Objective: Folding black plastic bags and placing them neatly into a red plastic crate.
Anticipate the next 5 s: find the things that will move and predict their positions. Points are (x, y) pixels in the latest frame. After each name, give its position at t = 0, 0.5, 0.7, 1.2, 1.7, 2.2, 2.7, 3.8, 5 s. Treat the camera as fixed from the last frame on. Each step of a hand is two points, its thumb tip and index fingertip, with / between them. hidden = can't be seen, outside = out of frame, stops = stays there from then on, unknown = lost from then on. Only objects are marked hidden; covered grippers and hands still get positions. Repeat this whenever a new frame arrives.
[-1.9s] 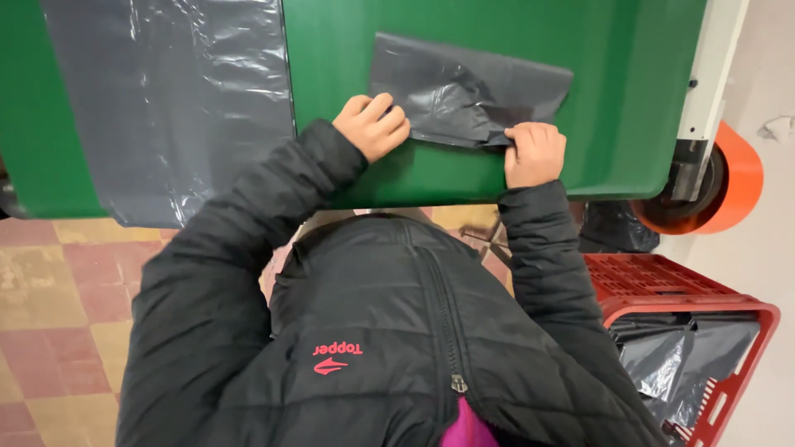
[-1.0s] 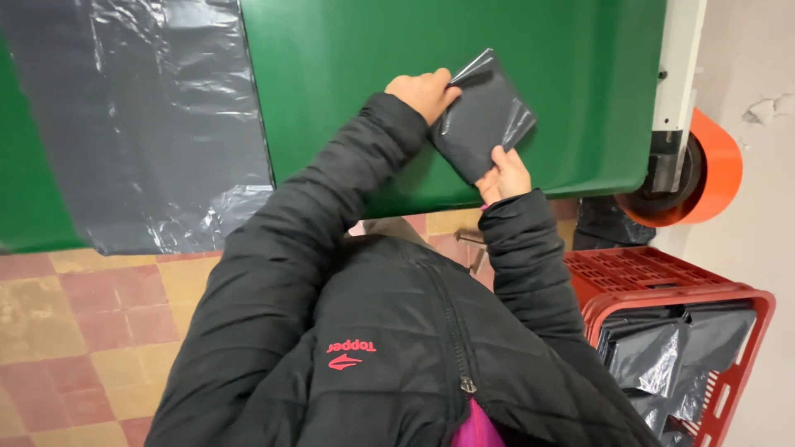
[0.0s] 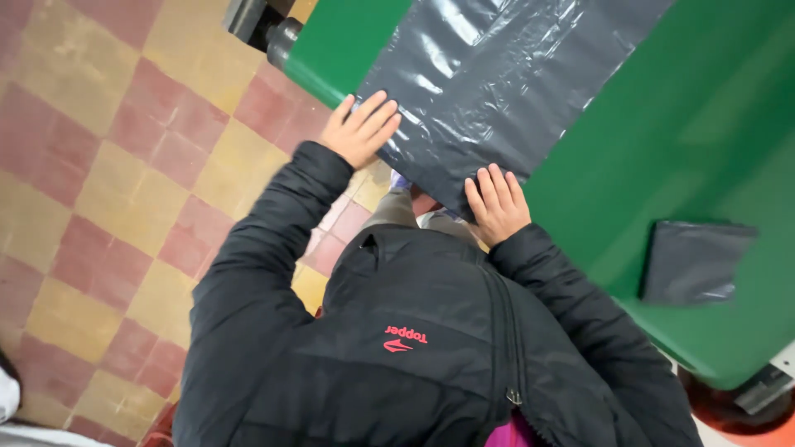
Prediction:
black plastic bag: (696, 262) (696, 262) (696, 262) (696, 262) (696, 262) (696, 262) (696, 262) hidden outside
black plastic bag: (503, 77) (527, 102) (553, 50) (543, 40) (552, 48) (532, 71) (568, 104) (679, 248) outside
left hand: (379, 138)/(395, 118) (463, 69)/(472, 56) outside outside outside (462, 67)/(464, 5) (493, 128)/(492, 120) (679, 211)/(673, 189) outside
right hand: (471, 210)/(468, 179) (593, 183)/(601, 170) (687, 39)/(694, 31) outside (635, 10)/outside (562, 131)/(561, 127) (487, 150)/(493, 122) (655, 262)/(673, 275) outside

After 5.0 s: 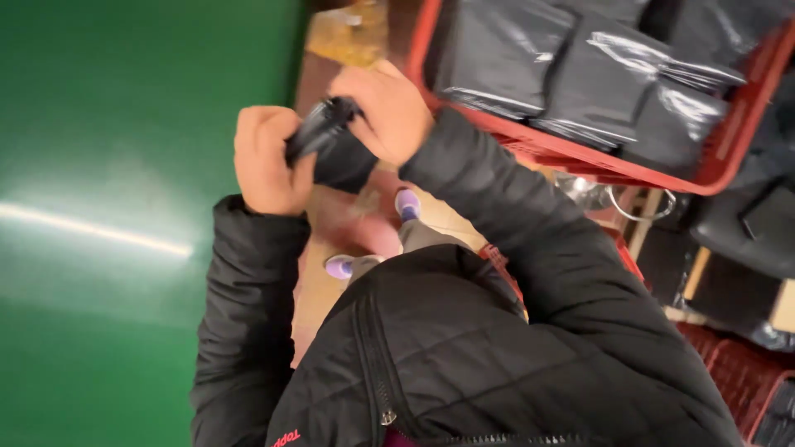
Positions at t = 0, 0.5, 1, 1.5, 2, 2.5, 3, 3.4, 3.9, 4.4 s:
black plastic bag: (335, 147) (707, 127) (679, 110) hidden hidden hidden hidden hidden hidden hidden
black plastic bag: (329, 139) (706, 122) (678, 105) hidden hidden hidden hidden hidden hidden hidden
black plastic bag: hidden hidden hidden (138, 153) (121, 146) (76, 196) (138, 155) (122, 154) (139, 186) (127, 204)
left hand: (308, 148)/(293, 122) (360, 146)/(349, 148) (302, 202)/(306, 219) (259, 283)/(226, 275) (235, 243)/(228, 240) (30, 275)/(38, 272) (31, 206)/(21, 211) (78, 177)/(28, 169) (102, 276)/(125, 225) (182, 266)/(154, 266)
right hand: (355, 124)/(333, 87) (741, 129)/(763, 103) (654, 79)/(721, 36) (248, 125)/(249, 78) (266, 73)/(264, 39) (109, 70)/(101, 68) (71, 64)/(73, 38) (94, 88)/(71, 66) (151, 156)/(138, 160) (183, 172)/(164, 172)

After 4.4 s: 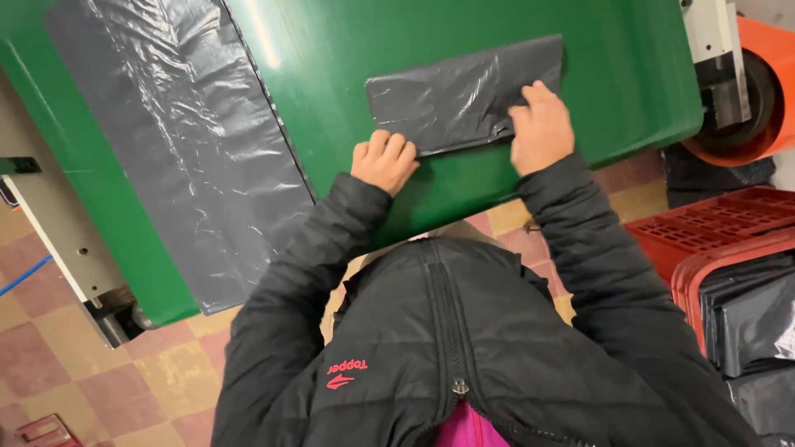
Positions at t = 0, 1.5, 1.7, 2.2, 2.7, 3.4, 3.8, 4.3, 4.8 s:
black plastic bag: (463, 97) (499, 100) stops
black plastic bag: (184, 137) (232, 184) (224, 179) (239, 139) (244, 104) (240, 141) (235, 149) (298, 145) (305, 146)
left hand: (413, 162)/(407, 143) (278, 278)/(252, 260) (229, 302)/(212, 285) (99, 146)/(98, 139) (93, 58)/(74, 53) (139, 168)/(152, 149) (196, 211)/(185, 205) (229, 151)/(244, 157) (245, 134)/(224, 138)
right hand: (514, 124)/(509, 111) (343, 271)/(292, 257) (318, 268)/(282, 261) (248, 81)/(248, 73) (209, 22)/outside (246, 163)/(227, 162) (248, 186)/(218, 172) (311, 183)/(305, 173) (313, 170)/(311, 157)

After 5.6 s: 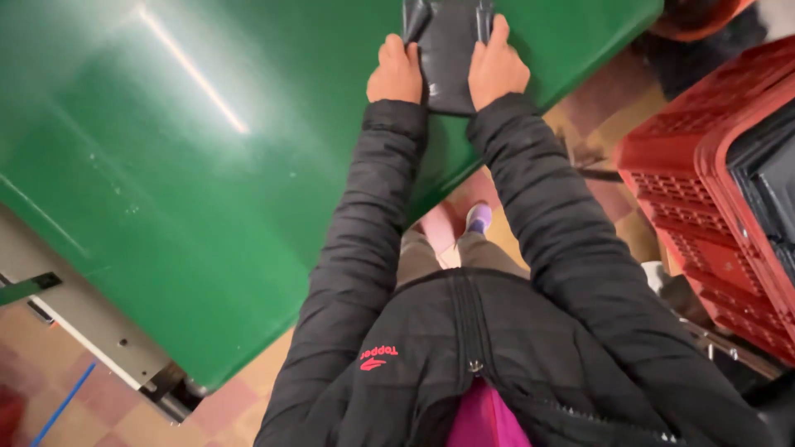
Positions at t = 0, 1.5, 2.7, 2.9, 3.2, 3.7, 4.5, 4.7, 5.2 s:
black plastic bag: (447, 56) outside hidden hidden hidden hidden hidden hidden hidden
black plastic bag: (447, 52) outside hidden hidden hidden hidden hidden hidden hidden
black plastic bag: hidden hidden (174, 184) (174, 184) (326, 115) (217, 102) outside outside (351, 37)
left hand: (414, 45)/(398, 52) (595, 134)/(572, 157) (364, 242)/(345, 245) (405, 239)/(387, 212) (433, 176)/(426, 149) (430, 148)/(422, 143) (267, 20)/(258, 27) (306, 19)/(282, 5) (300, 80)/(340, 57)
right hand: (479, 44)/(504, 16) outside (480, 88)/(490, 64) (525, 38)/(544, 10) (546, 28)/outside outside outside unknown

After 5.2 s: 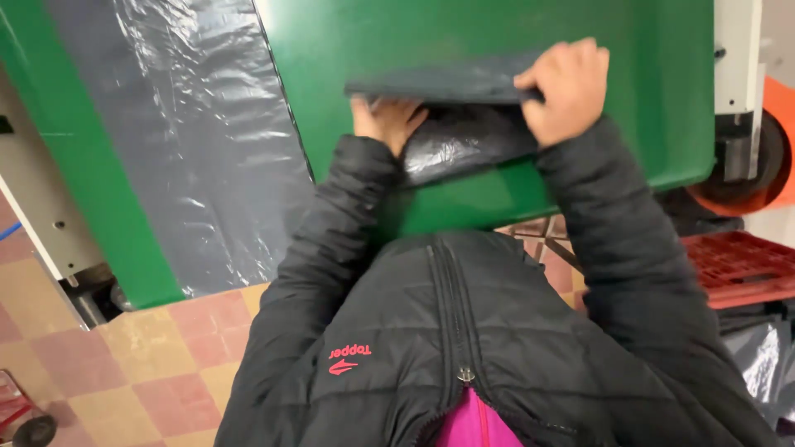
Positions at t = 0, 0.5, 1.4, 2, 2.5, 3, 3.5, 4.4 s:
black plastic bag: (460, 109) (467, 147) (529, 126) (521, 120) stops
black plastic bag: (186, 130) (186, 130) (186, 130) (186, 130) (253, 140) (277, 81) (279, 90) (272, 136)
left hand: (373, 76)/(418, 70) (415, 192)/(390, 155) (484, 109)/(469, 109) (333, 283)/(304, 245) (216, 291)/(210, 281) (104, 54)/(104, 48) (113, 20)/(110, 20) (133, 157)/(166, 133)
right hand: (531, 91)/(526, 85) (529, 153)/(526, 151) (541, 153)/(527, 137) (359, 268)/(321, 250) (316, 261)/(313, 258) (245, 1)/outside (225, 3)/outside (279, 171)/(261, 171)

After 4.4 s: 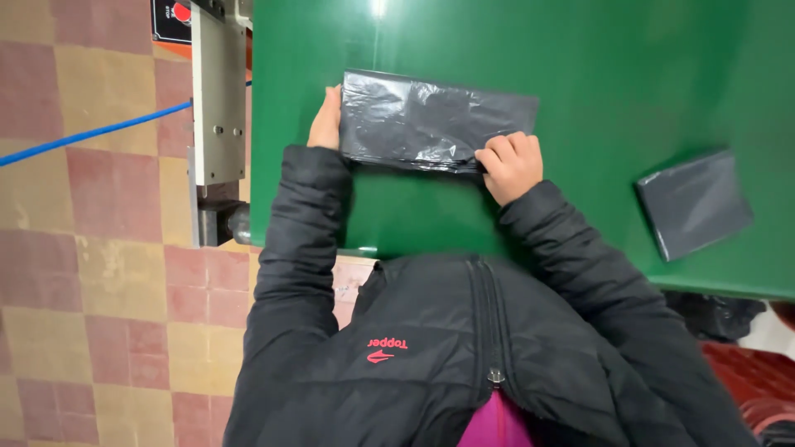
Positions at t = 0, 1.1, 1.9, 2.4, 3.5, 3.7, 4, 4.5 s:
black plastic bag: (694, 204) (694, 204) (674, 195) (664, 190) outside outside outside hidden
black plastic bag: (437, 122) (489, 138) (698, 207) (663, 187) outside outside outside hidden
left hand: (332, 91)/(356, 80) (458, 122)/(440, 114) (709, 173)/(692, 156) (694, 157)/(682, 135) outside (741, 425)/(717, 414) (668, 337)/(643, 332) (586, 305)/(572, 295)
right hand: (488, 159)/(480, 153) (510, 167)/(495, 152) (744, 226)/(785, 233) (720, 203)/(736, 212) outside outside outside (724, 297)/(772, 296)

